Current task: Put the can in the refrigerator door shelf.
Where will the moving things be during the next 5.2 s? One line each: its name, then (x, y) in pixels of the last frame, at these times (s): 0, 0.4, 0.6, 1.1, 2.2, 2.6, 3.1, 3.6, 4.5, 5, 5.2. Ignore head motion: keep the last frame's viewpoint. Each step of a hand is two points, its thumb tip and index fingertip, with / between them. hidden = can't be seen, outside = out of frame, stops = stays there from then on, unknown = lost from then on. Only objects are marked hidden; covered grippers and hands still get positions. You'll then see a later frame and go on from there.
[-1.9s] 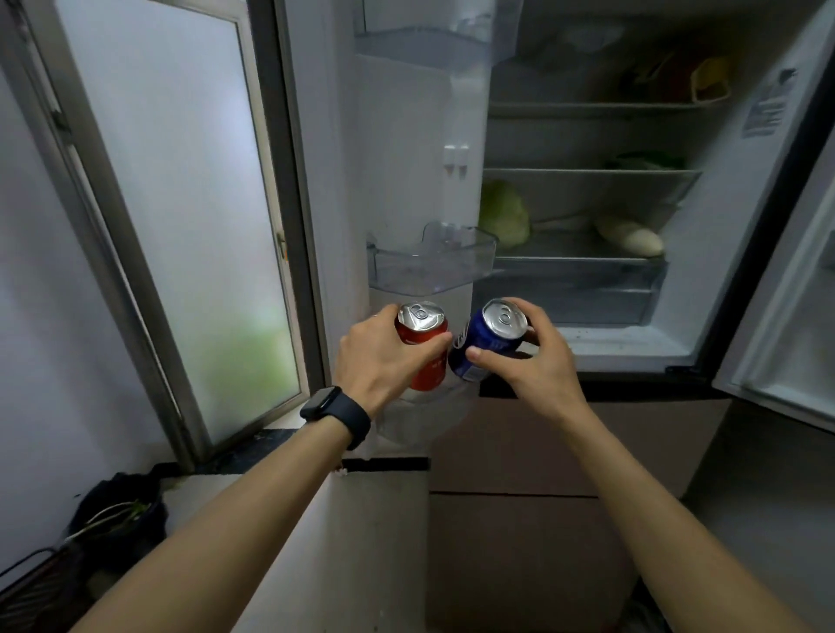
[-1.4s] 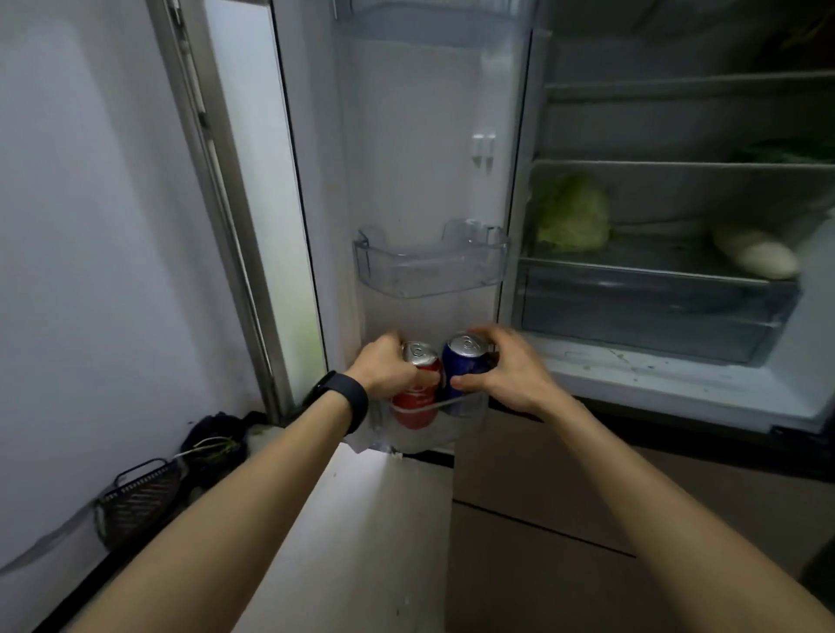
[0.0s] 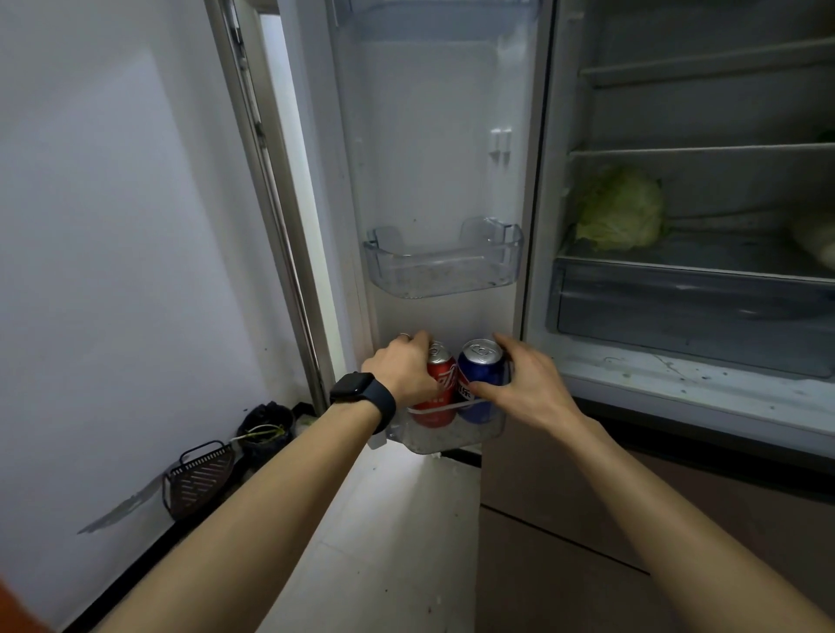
left hand: (443, 380)/(430, 340) (448, 383)/(432, 344) (448, 384)/(435, 344) (350, 480)/(350, 443) unknown
right hand: (468, 386)/(495, 332) (468, 397)/(495, 340) (473, 396)/(501, 336) (425, 485)/(422, 450) unknown

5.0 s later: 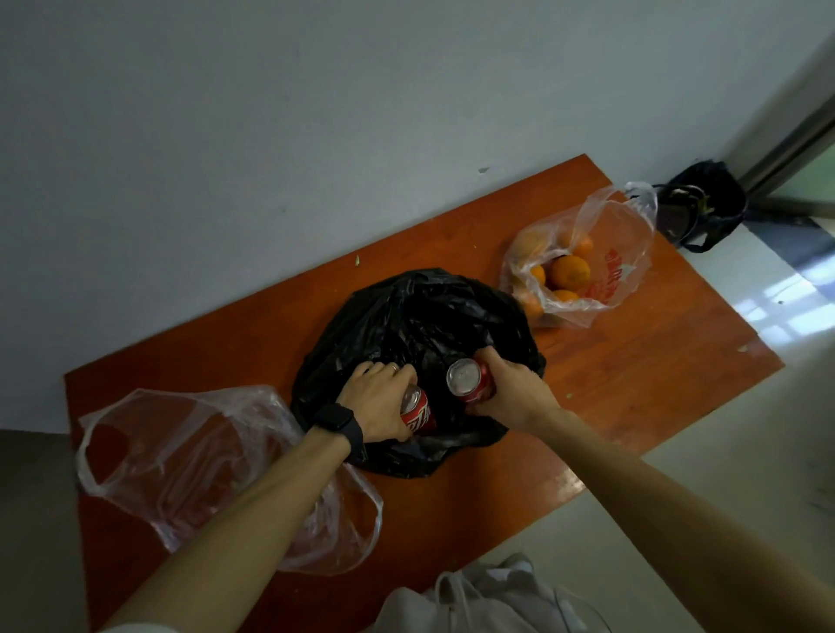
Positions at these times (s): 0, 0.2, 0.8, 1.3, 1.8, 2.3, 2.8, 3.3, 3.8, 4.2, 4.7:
red Coca-Cola can: (414, 410) (434, 386) outside hidden hidden hidden hidden hidden hidden hidden hidden
red Coca-Cola can: (471, 382) (503, 380) outside hidden hidden hidden hidden hidden hidden hidden hidden
left hand: (414, 437)/(413, 381) (447, 414)/(440, 356) outside unknown
right hand: (464, 408)/(475, 359) (484, 407)/(511, 355) outside unknown

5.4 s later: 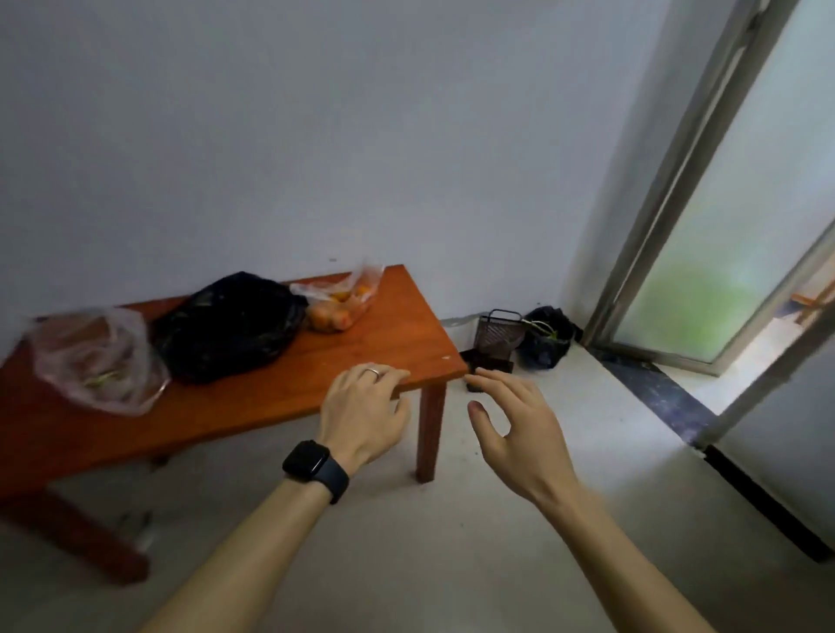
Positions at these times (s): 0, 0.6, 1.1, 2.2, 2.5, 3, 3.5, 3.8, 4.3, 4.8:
red Coca-Cola can: hidden hidden hidden hidden hidden (159, 348) (162, 357) (174, 337) (224, 266) (370, 268)
blue Pepsi can: hidden hidden hidden (161, 295) (161, 295) (173, 299) (181, 311) (179, 313) (200, 239) (328, 259)
black plastic bag: (228, 328) (228, 328) (228, 328) (203, 312) (204, 298) (190, 298) stops
left hand: (408, 392)/(407, 365) (194, 371)/(195, 351) (168, 345)/(172, 334) (158, 331)/(178, 316) (175, 328)/(164, 330) (154, 338)/(174, 336) (155, 352)/(182, 349) (164, 346)/(186, 329) (227, 280)/(242, 261) (373, 285)/(398, 253)
right hand: (473, 408)/(466, 379) (264, 366)/(261, 348) (226, 337)/(227, 327) (196, 344)/(201, 363) (192, 325)/(202, 325) (180, 331)/(210, 328) (189, 351)/(220, 335) (188, 354)/(218, 333) (232, 290)/(260, 269) (369, 311)/(420, 290)

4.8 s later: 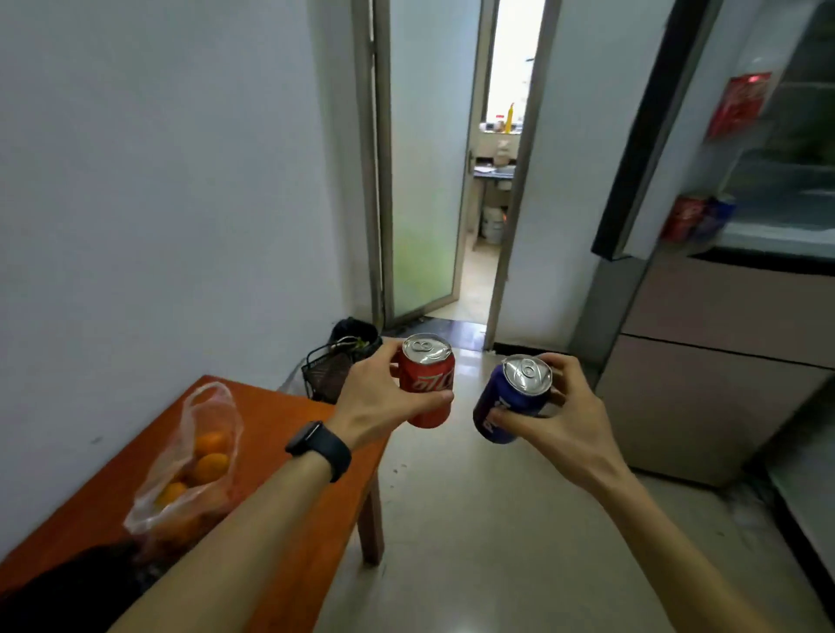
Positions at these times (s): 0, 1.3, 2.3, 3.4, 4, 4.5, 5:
red Coca-Cola can: (425, 380) (821, 14) outside outside outside outside hidden
blue Pepsi can: (511, 398) outside outside outside outside outside hidden
left hand: (452, 395)/(424, 344) outside outside outside outside (658, 185)/(646, 162) (498, 437)/(473, 419)
right hand: (492, 422)/(527, 362) outside outside outside outside (730, 164)/(718, 153) (559, 405)/(536, 397)

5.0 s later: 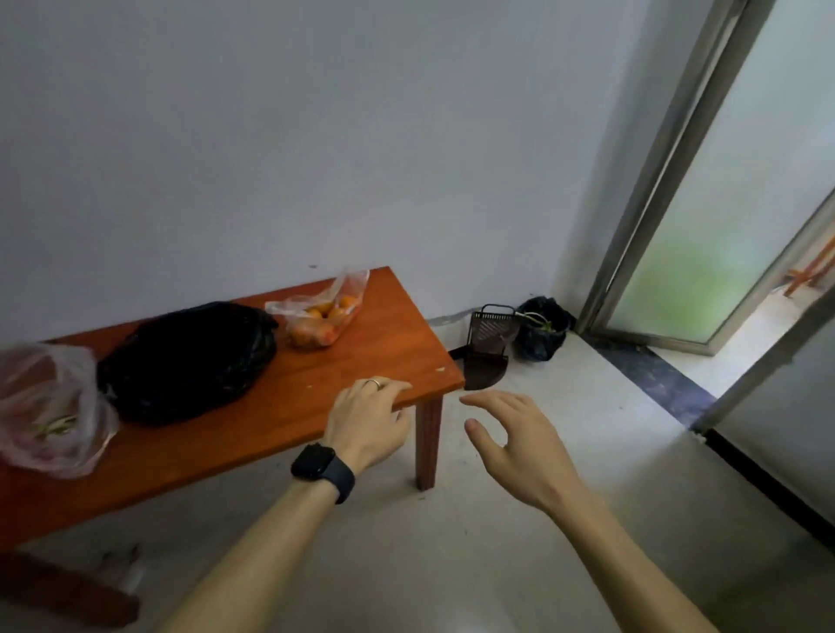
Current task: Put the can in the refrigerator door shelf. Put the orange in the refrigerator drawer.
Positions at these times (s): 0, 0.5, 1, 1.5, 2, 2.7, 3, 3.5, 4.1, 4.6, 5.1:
small orange: hidden hidden hidden (299, 326) (297, 330) (304, 317) (343, 285) (539, 370) outside outside outside
large orange: hidden hidden (321, 336) (321, 336) (318, 335) (330, 310) (374, 307) (561, 406) outside hidden hidden
left hand: (407, 404)/(411, 380) (319, 369)/(323, 355) (300, 298)/(305, 292) (292, 321)/(306, 317) (298, 330)/(304, 323) (306, 319)/(310, 310) (347, 295)/(354, 279) (536, 392)/(562, 357) outside outside outside
right hand: (469, 420)/(459, 398) (367, 374)/(363, 360) (340, 304)/(338, 297) (322, 300)/(327, 307) (304, 328)/(327, 330) (314, 307)/(337, 299) (356, 302)/(380, 294) (527, 406)/(574, 391) outside unknown

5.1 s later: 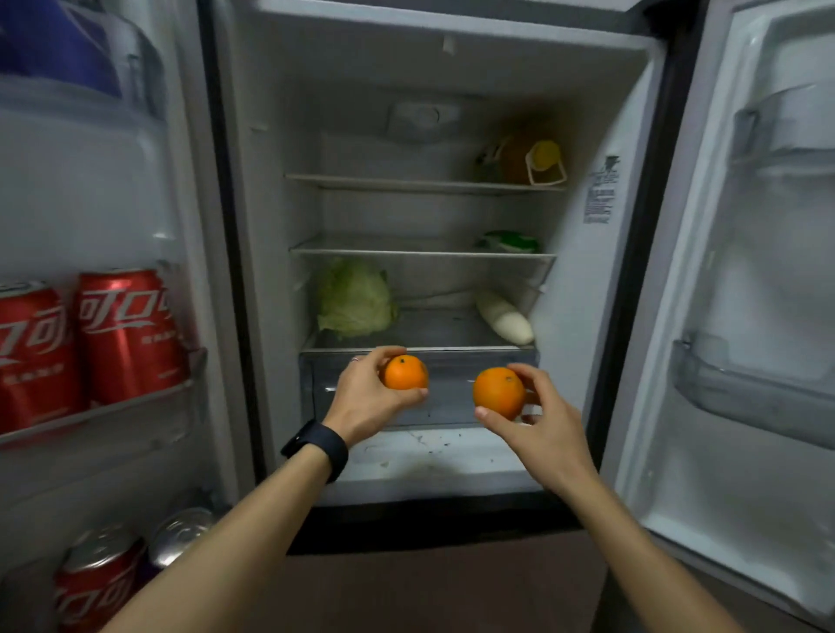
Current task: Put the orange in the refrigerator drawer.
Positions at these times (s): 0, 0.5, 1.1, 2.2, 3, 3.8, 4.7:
small orange: (404, 375) (415, 327) (423, 329) stops
large orange: (498, 393) (471, 326) (452, 327) stops
clear plastic refrigerator drawer: (424, 392) (424, 392) (424, 392) (423, 390) (428, 402) (450, 443) (432, 440)
left hand: (428, 393)/(405, 348) (432, 336)/(408, 310) (434, 341)/(414, 313) (404, 355)/(411, 368) (414, 362)/(404, 361) (435, 392)/(416, 395) (431, 335)/(414, 306)
right hand: (477, 413)/(506, 368) (455, 336)/(479, 310) (441, 336)/(462, 308) (459, 349)/(467, 346) (457, 349)/(467, 347) (463, 365)/(470, 348) (455, 338)/(475, 325)

